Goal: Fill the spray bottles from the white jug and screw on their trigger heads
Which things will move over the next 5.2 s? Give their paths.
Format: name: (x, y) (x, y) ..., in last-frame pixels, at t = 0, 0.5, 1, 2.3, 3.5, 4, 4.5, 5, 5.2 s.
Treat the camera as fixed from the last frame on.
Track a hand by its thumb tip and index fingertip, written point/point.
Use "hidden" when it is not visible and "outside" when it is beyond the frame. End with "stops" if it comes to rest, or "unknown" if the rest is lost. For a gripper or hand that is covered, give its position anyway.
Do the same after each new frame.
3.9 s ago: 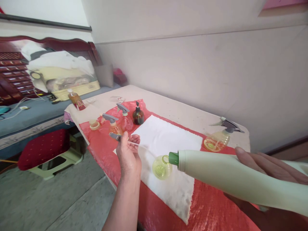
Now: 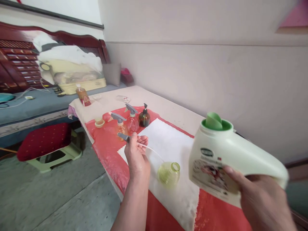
white detergent jug with green spout: (229, 164) (186, 131) stops
ribbed yellow spray bottle: (168, 174) (168, 174) (174, 174) (225, 198) (231, 195) (210, 185) (232, 191) (241, 197) (244, 198)
grey trigger head with yellow-green collar: (125, 138) (116, 136) (146, 130) (244, 163) (203, 154) (186, 153) (191, 152) (199, 154) (197, 153)
left hand: (133, 133)/(138, 138) (127, 131)/(134, 136) (154, 134)/(157, 139) (189, 154)/(195, 156) (175, 148)/(180, 153) (167, 146)/(170, 152) (171, 147)/(174, 152) (176, 150)/(178, 154) (176, 149)/(178, 154)
right hand: (228, 169)/(233, 169) (194, 156)/(195, 148) (170, 181)/(178, 162) (218, 187)/(204, 183) (207, 204)/(209, 178) (213, 201)/(203, 172) (207, 199)/(200, 172) (215, 187)/(193, 174) (214, 188)/(190, 178)

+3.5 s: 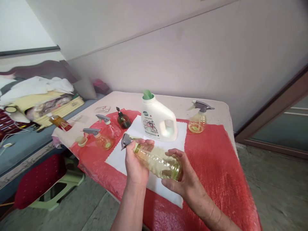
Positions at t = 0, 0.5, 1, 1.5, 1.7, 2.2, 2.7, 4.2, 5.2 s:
ribbed yellow spray bottle: (161, 164) (154, 161) (156, 161) (157, 164) (156, 165) (157, 166) (182, 161) (223, 122) (218, 126)
grey trigger head with yellow-green collar: (127, 141) (121, 144) (124, 141) (126, 141) (128, 141) (136, 141) (184, 139) (229, 106) (229, 105)
left hand: (134, 141)/(141, 143) (130, 142)/(135, 146) (132, 141)/(136, 145) (135, 142)/(140, 145) (136, 141)/(140, 145) (140, 141)/(142, 145) (175, 151)/(170, 141) (158, 140)/(162, 143) (144, 139)/(148, 141)
right hand: (163, 178)/(170, 154) (165, 173)/(168, 151) (163, 174)/(167, 152) (171, 161)/(163, 156) (172, 161)/(161, 161) (173, 163)/(164, 165) (182, 167)/(189, 147) (198, 115)/(202, 112) (153, 161)/(155, 153)

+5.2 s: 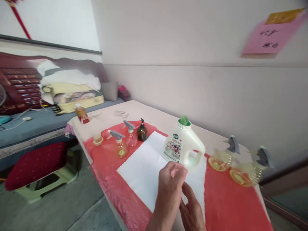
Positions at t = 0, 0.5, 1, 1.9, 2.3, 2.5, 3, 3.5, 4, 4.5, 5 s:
white detergent jug with green spout: (182, 145) (182, 145) (182, 145) (182, 145) (182, 145) (182, 145) (182, 145) (182, 145) (182, 145) (188, 144) (265, 190)
smooth round yellow spray bottle: (121, 149) (120, 150) (146, 184) (200, 220) (194, 212) (192, 209) (196, 212) (186, 198) (181, 197) stops
grey trigger head with peach collar: (117, 135) (116, 135) (156, 152) (191, 170) (181, 166) (177, 166) (175, 165) (133, 156) (137, 153) (137, 153) (141, 153)
left hand: (186, 167)/(187, 169) (154, 157)/(159, 157) (155, 158)/(161, 158) (194, 177)/(187, 174) (186, 172)/(183, 171) (186, 173)/(181, 172) (185, 170)/(180, 169) (136, 155)/(143, 156) (140, 153)/(146, 154) (140, 152)/(145, 154) (145, 152)/(150, 154)
right hand: (176, 190)/(177, 180) (115, 142)/(119, 137) (162, 174)/(162, 172) outside/(213, 195) (239, 225)/(203, 205) outside/(199, 199) (217, 211)/(196, 200) (183, 215)/(188, 186) (199, 198)/(198, 183) (190, 139)/(191, 135) (243, 185)/(258, 165)

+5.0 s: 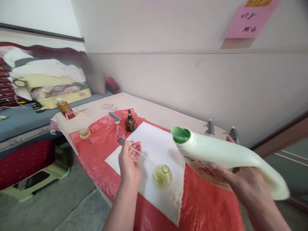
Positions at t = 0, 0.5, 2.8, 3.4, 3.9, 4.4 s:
white detergent jug with green spout: (226, 160) hidden (238, 181) stops
grey trigger head with peach collar: (123, 141) (129, 141) stops
left hand: (126, 140)/(132, 142) (133, 140)/(138, 143) stops

